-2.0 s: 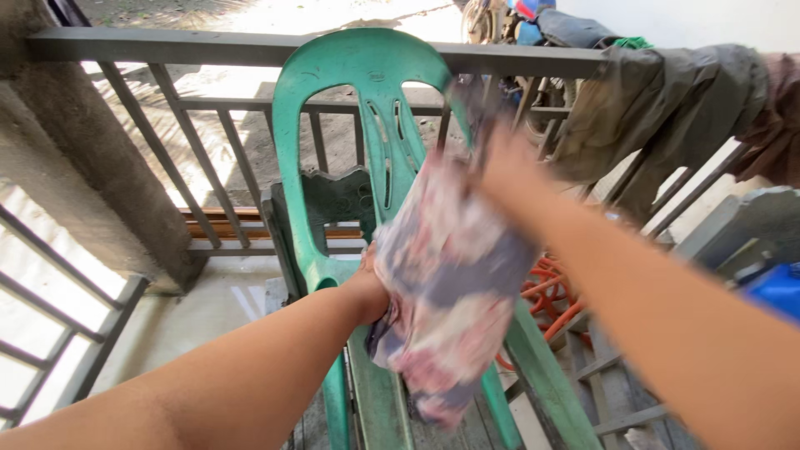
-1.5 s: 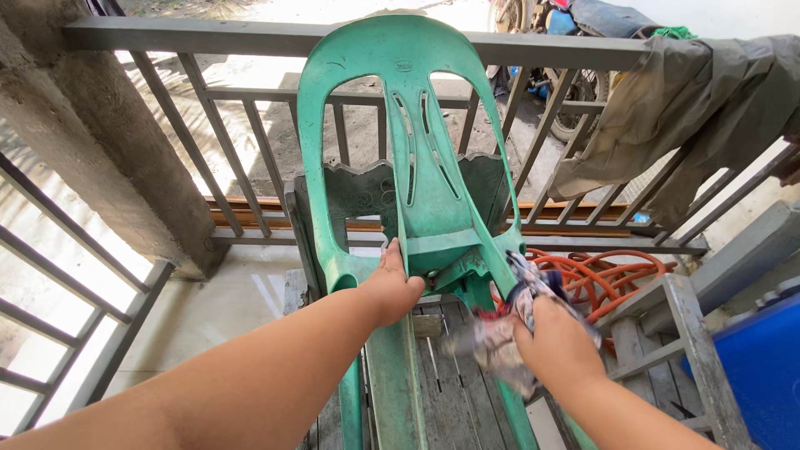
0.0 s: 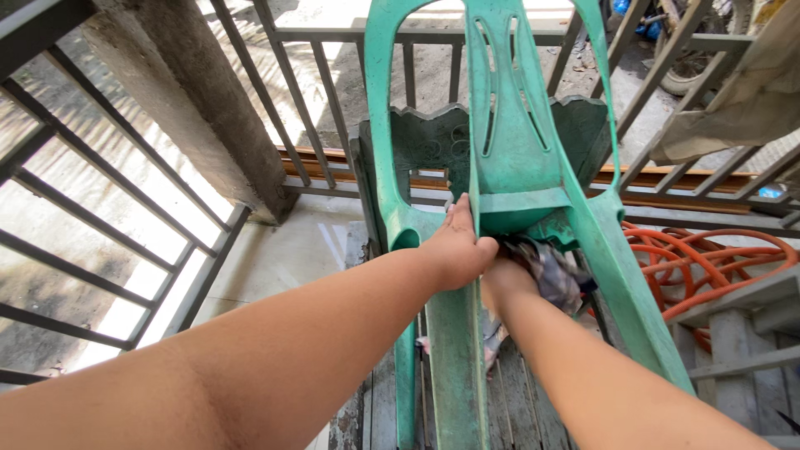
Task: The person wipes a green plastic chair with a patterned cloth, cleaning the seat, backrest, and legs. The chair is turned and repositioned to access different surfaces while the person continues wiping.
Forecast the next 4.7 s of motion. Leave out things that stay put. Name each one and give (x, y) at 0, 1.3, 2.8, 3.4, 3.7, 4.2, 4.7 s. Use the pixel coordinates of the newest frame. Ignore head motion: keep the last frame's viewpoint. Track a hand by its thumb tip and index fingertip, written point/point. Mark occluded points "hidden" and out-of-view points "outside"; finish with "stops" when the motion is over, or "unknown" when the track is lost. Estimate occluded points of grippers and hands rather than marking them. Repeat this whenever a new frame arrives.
floral patterned cloth: (531, 285) (502, 329) (499, 295) (494, 268) (558, 223) (540, 230) (542, 262)
right hand: (486, 259)/(486, 259) (497, 260)/(497, 259) (505, 243)/(510, 243) (506, 218)/(509, 209) (602, 140)/(627, 129) (529, 185)/(511, 161) (559, 201)/(531, 176)

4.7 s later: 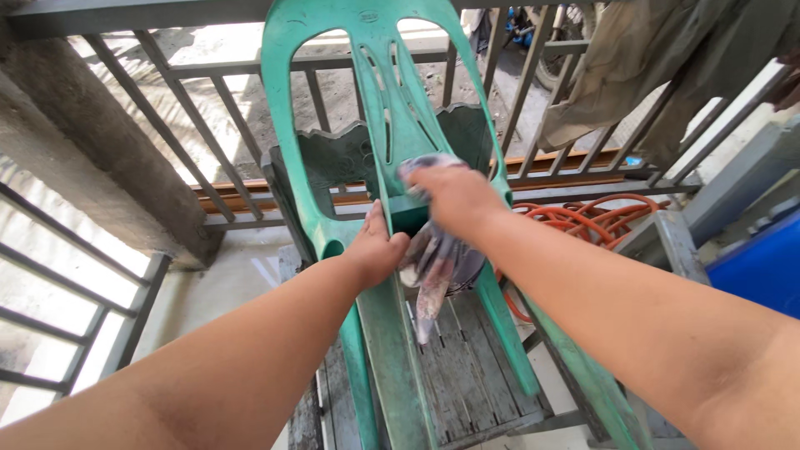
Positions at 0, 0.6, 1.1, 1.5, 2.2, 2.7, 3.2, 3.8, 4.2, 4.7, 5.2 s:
floral patterned cloth: (438, 247) (593, 396) (519, 96) (554, 252) (562, 332) (550, 338) (436, 287) (383, 350) (422, 399) (406, 189) (403, 154)
left hand: (404, 239)/(374, 206) (399, 237)/(370, 205) (397, 236)/(371, 202) (395, 236)/(368, 205) (403, 230)/(367, 208) (390, 244)/(376, 252) (429, 339)/(378, 274) (351, 331)/(338, 311) (385, 240)/(354, 230) (420, 278)/(374, 228) (408, 290)/(368, 236)
right hand: (440, 197)/(416, 180) (659, 372)/(627, 338) outside (616, 158)/(607, 129) (576, 364)/(560, 325) (534, 292)/(520, 273) (340, 226)/(344, 202) (358, 330)/(362, 314) outside/(370, 435) (390, 167)/(397, 117) (354, 41)/(364, 45)

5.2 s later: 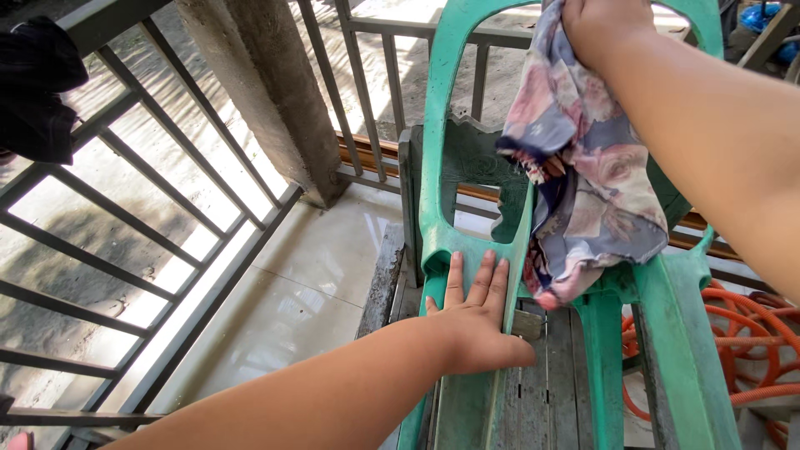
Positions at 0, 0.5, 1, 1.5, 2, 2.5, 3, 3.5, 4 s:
floral patterned cloth: (581, 169) (559, 206) (643, 313) (667, 338) outside (695, 444) (696, 399) (719, 429) (719, 429)
left hand: (529, 361)/(497, 260) (529, 345)/(512, 278) (504, 348)/(508, 292) (507, 338)/(502, 263) (505, 332)/(502, 272) (510, 326)/(497, 256) (528, 319)/(500, 253) (612, 283)/(569, 200) (631, 275)/(589, 187)
right hand: outside/(582, 7) (552, 183)/(561, 134) (654, 285)/(638, 258) (703, 356)/(684, 313) (710, 405)/(703, 340) (699, 430)/(689, 373) (672, 301)/(684, 246) (762, 266)/(793, 214) (675, 264)/(704, 223)

